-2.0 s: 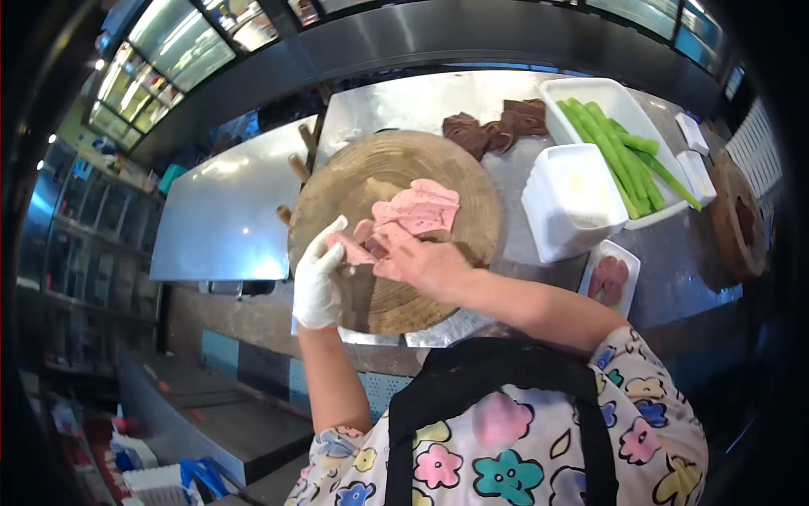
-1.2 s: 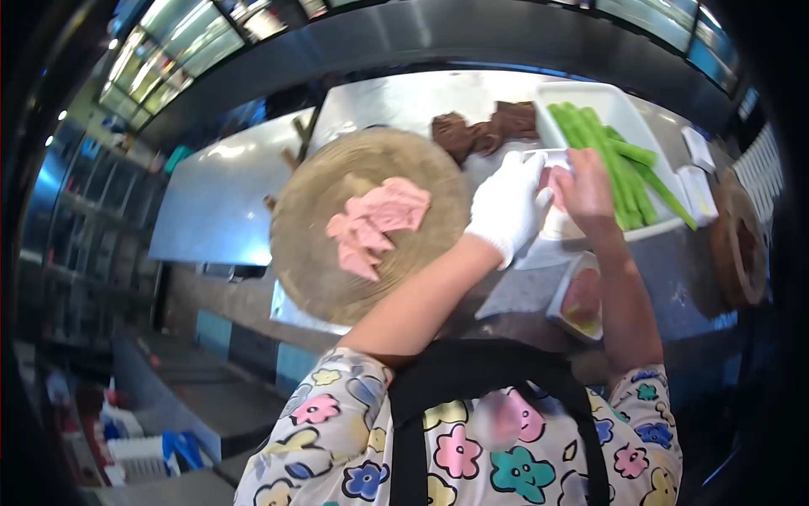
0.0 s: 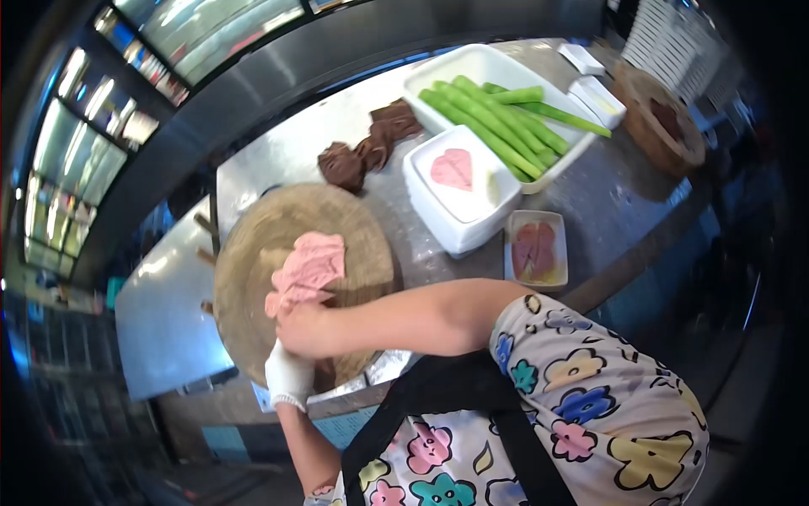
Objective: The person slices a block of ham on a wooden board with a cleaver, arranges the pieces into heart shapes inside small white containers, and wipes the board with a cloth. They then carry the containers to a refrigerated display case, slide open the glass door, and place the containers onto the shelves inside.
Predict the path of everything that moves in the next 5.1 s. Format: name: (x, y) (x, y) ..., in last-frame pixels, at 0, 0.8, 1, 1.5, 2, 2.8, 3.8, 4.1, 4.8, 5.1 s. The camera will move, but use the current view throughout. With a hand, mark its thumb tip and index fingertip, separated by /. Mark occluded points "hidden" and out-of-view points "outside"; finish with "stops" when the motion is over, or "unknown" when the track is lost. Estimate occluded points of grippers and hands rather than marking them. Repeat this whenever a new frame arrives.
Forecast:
small white container: (461, 176) (461, 176) (461, 176) (462, 176) (554, 227) (535, 250) stops
left hand: (311, 343)/(297, 335) (392, 257)/(387, 233) (458, 178)/(456, 164) (337, 262)/(320, 255) (285, 316)/(280, 301) (322, 291)/(322, 298) (448, 176)/(444, 166) (407, 194)/(400, 177) (277, 306)/(277, 306) (302, 280)/(301, 264)
right hand: (305, 347)/(297, 331) (421, 215)/(410, 202) (489, 164)/(478, 151) (505, 179)/(506, 180) (590, 242)/(582, 235) (515, 241)/(510, 233) (454, 158)/(456, 158) (449, 167)/(452, 163) (314, 316)/(291, 299) (361, 261)/(366, 245)

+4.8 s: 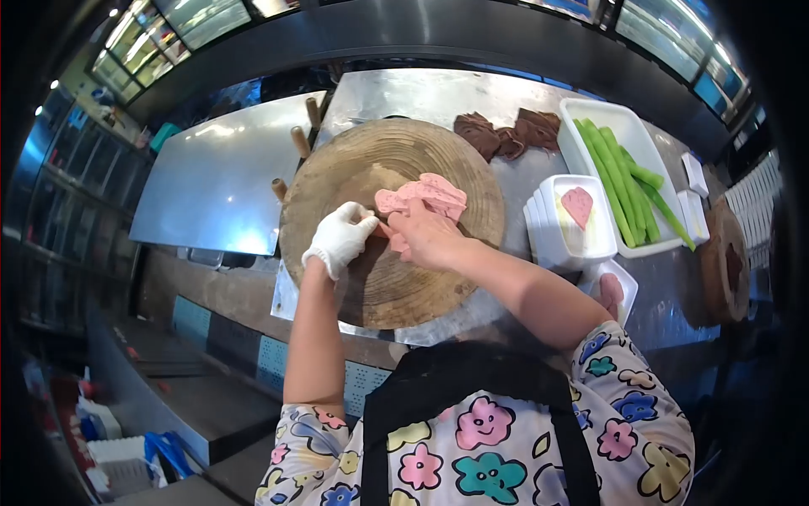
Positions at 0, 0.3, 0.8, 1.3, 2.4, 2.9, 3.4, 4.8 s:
small white container: (582, 218) (582, 218) (582, 218) (577, 218) (581, 220) (577, 219) (622, 297) (629, 299)
left hand: (371, 222)/(369, 222) (430, 212)/(437, 197) (575, 221)/(579, 207) (406, 177)/(401, 157) (435, 133)/(445, 143) (501, 180)/(518, 183) (557, 210)/(562, 215) (527, 187)/(530, 173)
right hand: (405, 251)/(391, 224) (503, 227)/(512, 216) (590, 221)/(592, 207) (613, 241)/(612, 236) (631, 210)/(638, 199) (599, 214)/(608, 212) (643, 305)/(640, 311) (589, 232)/(588, 222)

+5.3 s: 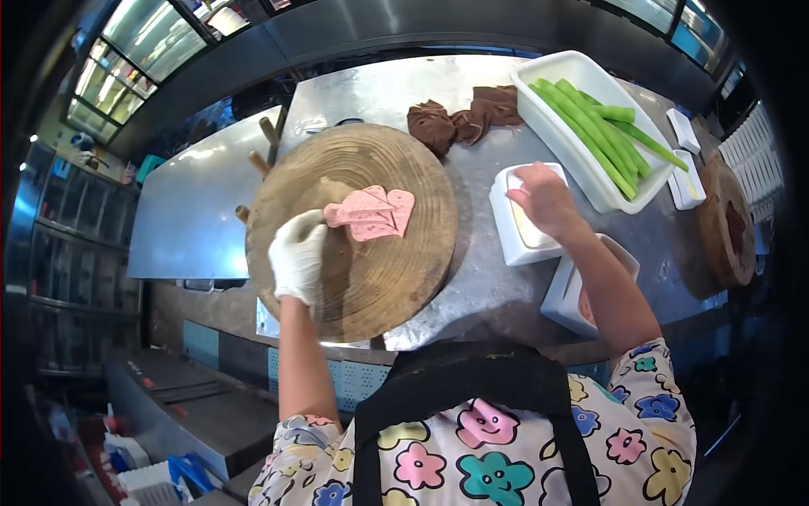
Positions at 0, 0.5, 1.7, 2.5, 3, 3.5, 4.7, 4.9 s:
small white container: (536, 210) (536, 210) (536, 210) (619, 251) (613, 287) (606, 294) stops
triangular ham slice: hidden hidden hidden (382, 204) (526, 207) (537, 206) (536, 198) (536, 198)
triangular ham slice: hidden hidden hidden hidden hidden hidden (419, 187) (521, 204)
triangular ham slice: hidden hidden hidden hidden hidden hidden (485, 177) (559, 209)
left hand: (321, 226)/(317, 215) (361, 213)/(361, 179) (539, 223)/(553, 208) (373, 204)/(375, 183) (523, 199)/(549, 191) (539, 198)/(557, 186) (403, 178)/(413, 140) (504, 188)/(526, 164)
right hand: (510, 195)/(515, 185) (399, 220)/(403, 194) (558, 205)/(559, 196) (642, 267)/(641, 272) (635, 305)/(634, 306) (607, 221)/(605, 211) (480, 167)/(471, 166) (557, 196)/(548, 184)

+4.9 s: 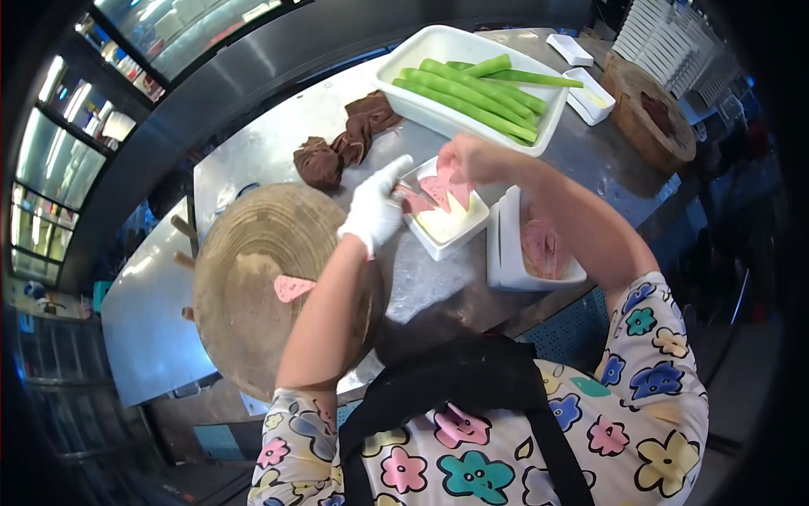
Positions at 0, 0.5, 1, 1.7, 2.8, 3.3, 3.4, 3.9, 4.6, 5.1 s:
small white container: (441, 205) (441, 205) (441, 205) (441, 205) (441, 205) (429, 183) (423, 163) (570, 202) (544, 228) (545, 224)
brown cloth: (348, 142) (348, 142) (348, 142) (348, 142) (348, 142) (348, 142) (348, 142) (348, 142) (359, 130) (320, 112)
triangular ham slice: (434, 188) (434, 188) (434, 188) (434, 188) (434, 188) (424, 163) (420, 141) (575, 176) (555, 200) (554, 201)
triangular ham slice: (417, 202) (423, 202) (423, 202) (423, 202) hidden (408, 175) (402, 152) (555, 175) (531, 206) (532, 205)
triangular ham slice: (459, 188) (453, 207) (453, 207) (453, 207) (453, 207) (441, 185) (438, 163) (585, 209) (565, 241) (563, 234)
triangular ham slice: (292, 288) (299, 285) (305, 282) (442, 215) (437, 214) (423, 196) (419, 175) (567, 211) (542, 241) (542, 239)
left hand: (394, 196)/(406, 162) (313, 223)/(309, 204) (302, 270)/(289, 268) (424, 201)/(425, 184) (414, 206)/(434, 194) (376, 246)/(337, 213) (320, 282)/(285, 258) (234, 295)/(216, 288) (354, 120)/(336, 123) (293, 104)/(294, 94)
right hand: (451, 178)/(438, 170) (455, 195)/(445, 189) (469, 174)/(467, 170) (472, 195)/(472, 196) (471, 198)/(474, 197) (461, 177)/(458, 178) (465, 159)/(462, 161) (598, 213)/(594, 219) (581, 237)/(577, 241) (608, 217)/(599, 218)

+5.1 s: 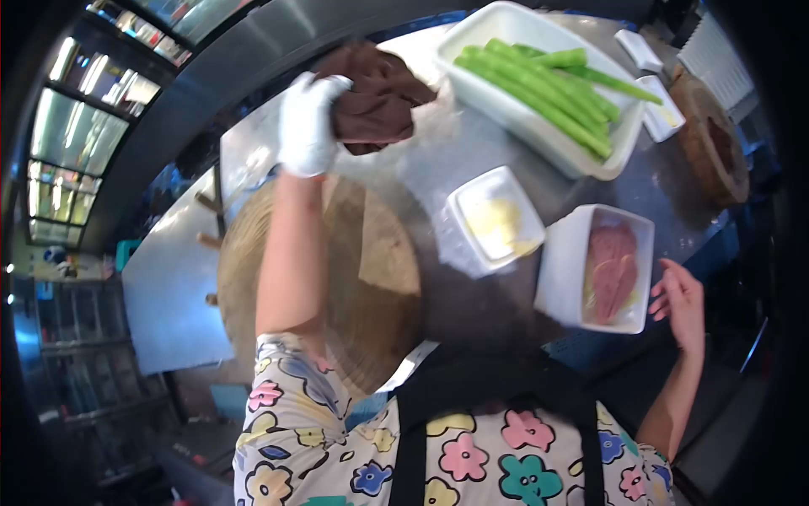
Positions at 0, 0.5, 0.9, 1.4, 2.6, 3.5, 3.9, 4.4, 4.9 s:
small white container: (612, 269) (612, 269) (612, 269) (612, 269) (612, 269) (592, 260) (559, 355) (261, 460) (162, 428)
brown cloth: (373, 97) (330, 285) (241, 280) (283, 249) (282, 194) (243, 226) stops
triangular ham slice: (623, 240) (623, 240) (623, 240) (623, 240) (623, 240) (610, 236) (583, 320) (237, 446) (147, 417)
triangular ham slice: (602, 243) (602, 243) (602, 243) (602, 243) (602, 243) (579, 235) (539, 322) (238, 441) (158, 425)
triangular ham slice: (626, 278) (626, 278) (626, 278) (626, 278) (626, 278) (608, 273) (582, 372) (268, 475) (159, 429)
triangular ham slice: (605, 286) (605, 286) (605, 286) (605, 286) (605, 286) (583, 275) (547, 379) (262, 473) (168, 438)
left hand: (338, 87)/(340, 73) (390, 303)/(349, 261) (224, 299)/(219, 292) (291, 237)/(259, 219) (303, 195)/(281, 181) (542, 252)/(544, 242) (491, 363)/(507, 328) (241, 476)/(250, 452) (163, 447)/(169, 428)
right hand: (669, 268)/(659, 262) (580, 279)/(574, 265) (489, 340)/(481, 333) (429, 376)/(426, 374) (561, 418)/(559, 400) (635, 273)/(602, 254) (616, 342)/(569, 323) (268, 443)/(266, 429) (151, 408)/(162, 410)

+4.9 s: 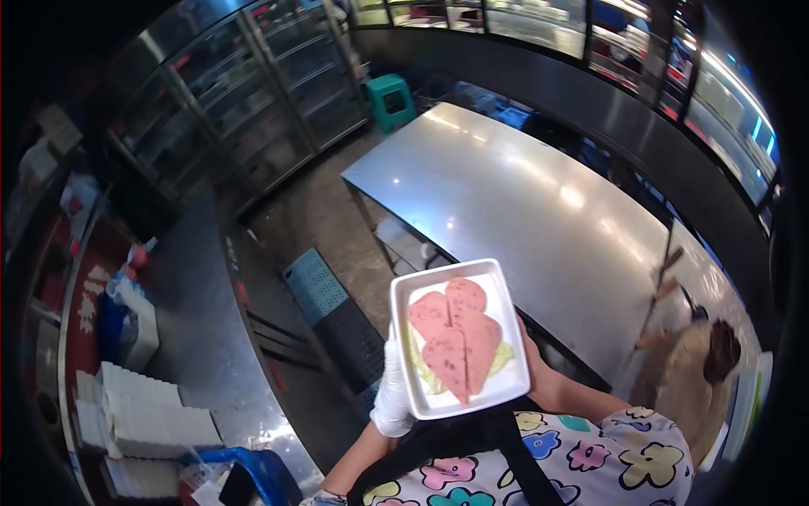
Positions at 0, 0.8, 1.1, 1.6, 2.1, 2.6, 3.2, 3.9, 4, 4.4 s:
small white container: (458, 338) (334, 222) (329, 218) (390, 157) (500, 115) (589, 148) (686, 216) (767, 217) (769, 220) (770, 233)
triangular ham slice: (465, 297) (345, 201) (339, 196) (412, 151) (523, 120) (609, 165) (698, 235) (773, 235) stops
triangular ham slice: (430, 312) (325, 215) (318, 207) (395, 153) (507, 116) (601, 158) (693, 227) (768, 222) stops
triangular ham slice: (480, 347) (349, 231) (341, 229) (395, 172) (505, 130) (587, 167) (681, 237) (766, 237) (768, 239) (769, 246)
triangular ham slice: (447, 361) (329, 245) (320, 238) (381, 172) (489, 127) (580, 160) (674, 227) (760, 225) (762, 227) (763, 238)
left hand: (395, 349)/(433, 333) (290, 221)/(319, 222) (286, 221)/(313, 216) (360, 134)/(386, 150) (481, 92)/(493, 112) (583, 112)/(590, 128) (686, 174)/(691, 187) (762, 191)/(765, 208) (764, 195)/(767, 211) (763, 210)/(763, 230)
right hand: (516, 311)/(480, 316) (368, 195)/(355, 209) (371, 199)/(361, 204) (423, 164)/(418, 164) (526, 123)/(516, 123) (591, 172)/(587, 170) (678, 250)/(672, 240) unknown

